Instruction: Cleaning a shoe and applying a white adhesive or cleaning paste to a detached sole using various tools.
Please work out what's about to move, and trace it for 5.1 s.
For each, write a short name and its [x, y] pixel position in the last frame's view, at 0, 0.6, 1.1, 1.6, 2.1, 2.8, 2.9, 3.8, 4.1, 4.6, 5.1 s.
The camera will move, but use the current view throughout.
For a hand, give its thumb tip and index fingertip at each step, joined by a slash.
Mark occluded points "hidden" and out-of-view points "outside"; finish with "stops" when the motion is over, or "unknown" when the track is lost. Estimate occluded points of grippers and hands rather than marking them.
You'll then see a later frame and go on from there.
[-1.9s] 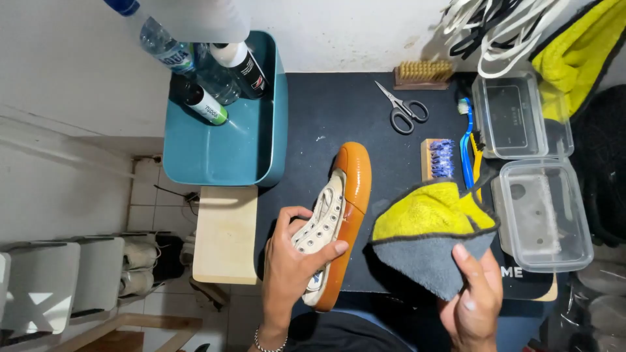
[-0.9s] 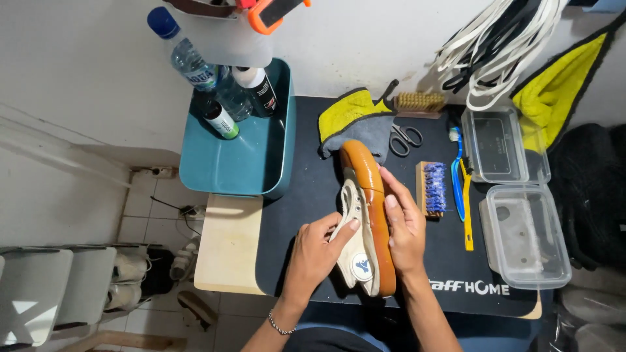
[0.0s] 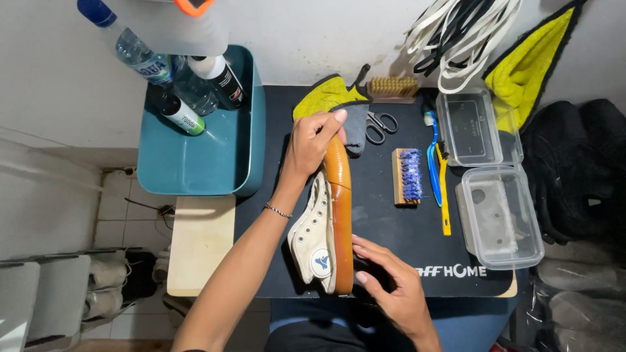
wooden brush with blue bristles: [407, 176] [395, 172] [343, 227] [344, 263] [351, 244] [486, 199] [486, 199] [465, 224] [335, 220] [331, 226] [317, 191]
left hand: [342, 115]/[344, 146] [335, 116]/[336, 150] [340, 116]/[337, 152] [342, 118]/[318, 146] [342, 119]/[334, 152] [342, 121]/[333, 152] [341, 119]/[332, 152] [340, 121]/[332, 153] [340, 119]/[319, 147] [347, 121]/[321, 146] [362, 125]/[326, 142]
right hand: [359, 273]/[354, 248] [405, 200]/[439, 179] [374, 229]/[374, 202] [359, 273]/[365, 254] [359, 264]/[362, 242] [484, 207]/[508, 173] [485, 207]/[509, 174] [493, 224]/[518, 193] [357, 228]/[370, 208] [358, 230]/[367, 214] [354, 195]/[359, 176]

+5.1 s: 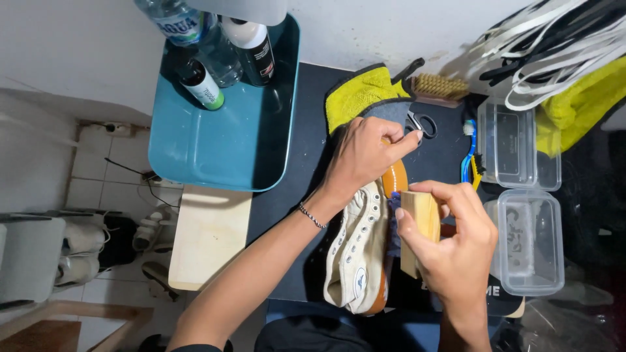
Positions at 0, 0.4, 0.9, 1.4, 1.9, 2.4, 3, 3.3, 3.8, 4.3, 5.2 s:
cream canvas sneaker with orange sole: [368, 225] [375, 226] [377, 225] [380, 227] [385, 230] [367, 225] [368, 226] [367, 227] [374, 225] [378, 227] [380, 229]
wooden brush with blue bristles: [413, 232] [416, 246] [418, 239] [422, 233] [427, 246] [395, 304] [405, 271] [399, 301] [400, 321] [404, 317] [425, 237]
left hand: [420, 132]/[376, 146] [424, 139]/[389, 154] [417, 137]/[388, 154] [422, 139]/[389, 156] [426, 147]/[397, 160] [407, 130]/[374, 156] [404, 129]/[385, 159] [398, 125]/[386, 159] [405, 129]/[376, 159] [415, 134]/[384, 158] [424, 139]/[394, 159]
right hand: [404, 212]/[414, 193] [408, 224]/[416, 209] [409, 216]/[416, 201] [412, 217]/[416, 198] [416, 224]/[423, 209] [396, 287]/[403, 271] [398, 248]/[406, 233] [387, 280]/[393, 265] [385, 304]/[394, 286] [389, 297]/[396, 279] [413, 214]/[419, 195]

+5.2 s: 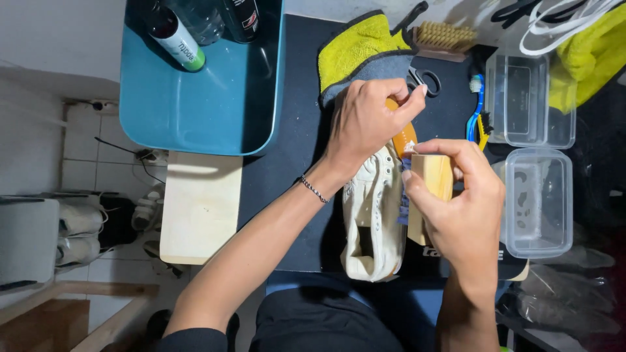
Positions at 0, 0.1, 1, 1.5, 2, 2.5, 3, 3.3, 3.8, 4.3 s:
cream canvas sneaker with orange sole: [376, 192] [377, 193] [369, 189] [360, 199] [377, 198] [404, 195] [403, 188] [399, 187] [401, 186] [395, 183]
wooden brush with blue bristles: [424, 198] [425, 217] [407, 257] [408, 234] [409, 293] [457, 300] [446, 286] [459, 266] [458, 261] [452, 255]
left hand: [423, 90]/[390, 115] [424, 91]/[388, 115] [403, 80]/[373, 117] [353, 182]/[329, 135] [358, 232]/[342, 250] [399, 217]/[381, 241] [395, 213]/[383, 238] [397, 214]/[390, 235] [400, 218]/[384, 235] [397, 216]/[379, 232]
right hand: [411, 174]/[417, 152] [415, 197]/[423, 178] [405, 237]/[415, 220] [398, 214]/[408, 188] [402, 279]/[413, 261] [466, 291]/[479, 271] [450, 272]/[457, 258] [463, 244]/[473, 236] [460, 242]/[466, 230] [443, 231]/[446, 218]

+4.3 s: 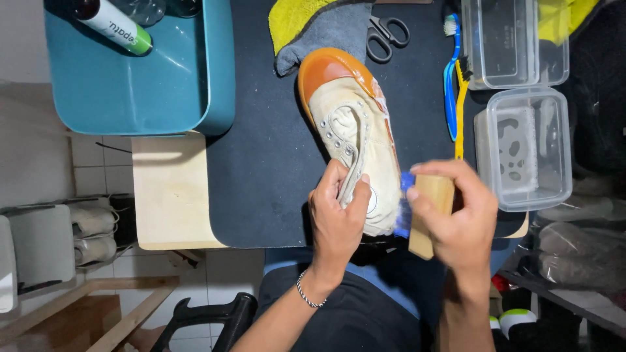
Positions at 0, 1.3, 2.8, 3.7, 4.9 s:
cream canvas sneaker with orange sole: [354, 142] [326, 156] [338, 148] [338, 149] [346, 144]
wooden brush with blue bristles: [424, 213] [380, 271] [381, 263] [392, 251] [423, 225]
left hand: [362, 178]/[343, 197] [328, 185]/[316, 160] [341, 180]/[322, 204] [343, 181]/[321, 205] [361, 178]/[333, 199]
right hand: [412, 188]/[416, 175] [377, 264]/[386, 250] [378, 255]/[388, 241] [390, 238]/[400, 223] [431, 209]/[444, 195]

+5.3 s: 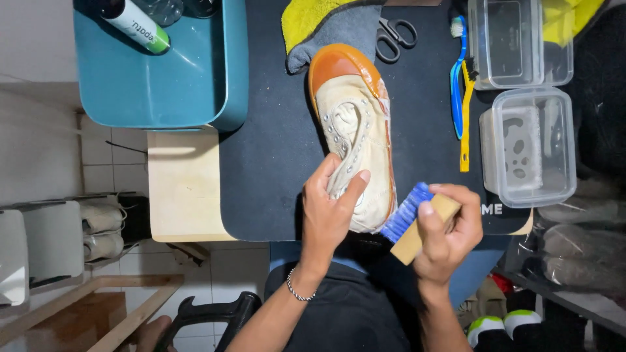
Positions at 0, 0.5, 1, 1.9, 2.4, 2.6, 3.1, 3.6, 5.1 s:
cream canvas sneaker with orange sole: [354, 139] [348, 141] [348, 146] [351, 148] [351, 148] [344, 150] [339, 152] [341, 153] [322, 157]
wooden brush with blue bristles: [419, 223] [409, 229] [402, 204] [394, 202] [397, 198] [371, 250] [369, 233] [373, 234] [364, 176]
left hand: [368, 173]/[348, 190] [360, 177]/[340, 190] [361, 183]/[337, 195] [352, 185]/[323, 198] [347, 187]/[329, 181] [341, 185]/[320, 173] [337, 186]/[322, 171] [338, 187]/[321, 178] [318, 187]/[306, 157]
right hand: [425, 205]/[436, 192] [412, 211]/[422, 200] [401, 179]/[401, 161] [396, 178]/[399, 167] [400, 174]/[402, 163] [363, 227]/[370, 216] [356, 208]/[365, 194] [357, 209]/[366, 202] [355, 148]/[361, 139]

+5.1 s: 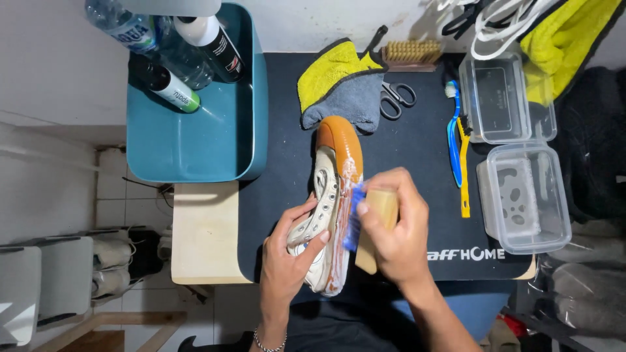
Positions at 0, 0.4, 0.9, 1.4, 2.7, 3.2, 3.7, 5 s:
cream canvas sneaker with orange sole: [331, 205] [347, 207] [347, 209] [351, 209] [307, 209] [319, 210] [326, 206] [353, 208]
wooden brush with blue bristles: [370, 227] [401, 207] [389, 270] [392, 227] [416, 211] [342, 284] [354, 259] [395, 220]
left hand: [327, 233]/[316, 204] [333, 232]/[328, 223] [330, 235]/[328, 220] [340, 238]/[344, 222] [285, 221]/[276, 209] [296, 228]/[289, 219] [304, 231]/[298, 224] [336, 237]/[337, 227]
right hand: [361, 203]/[366, 193] [401, 182]/[404, 176] [390, 245]/[392, 233] [392, 203]/[397, 199] [423, 190]/[420, 175] [334, 262]/[344, 246] [349, 239]/[358, 226] [390, 197]/[397, 192]

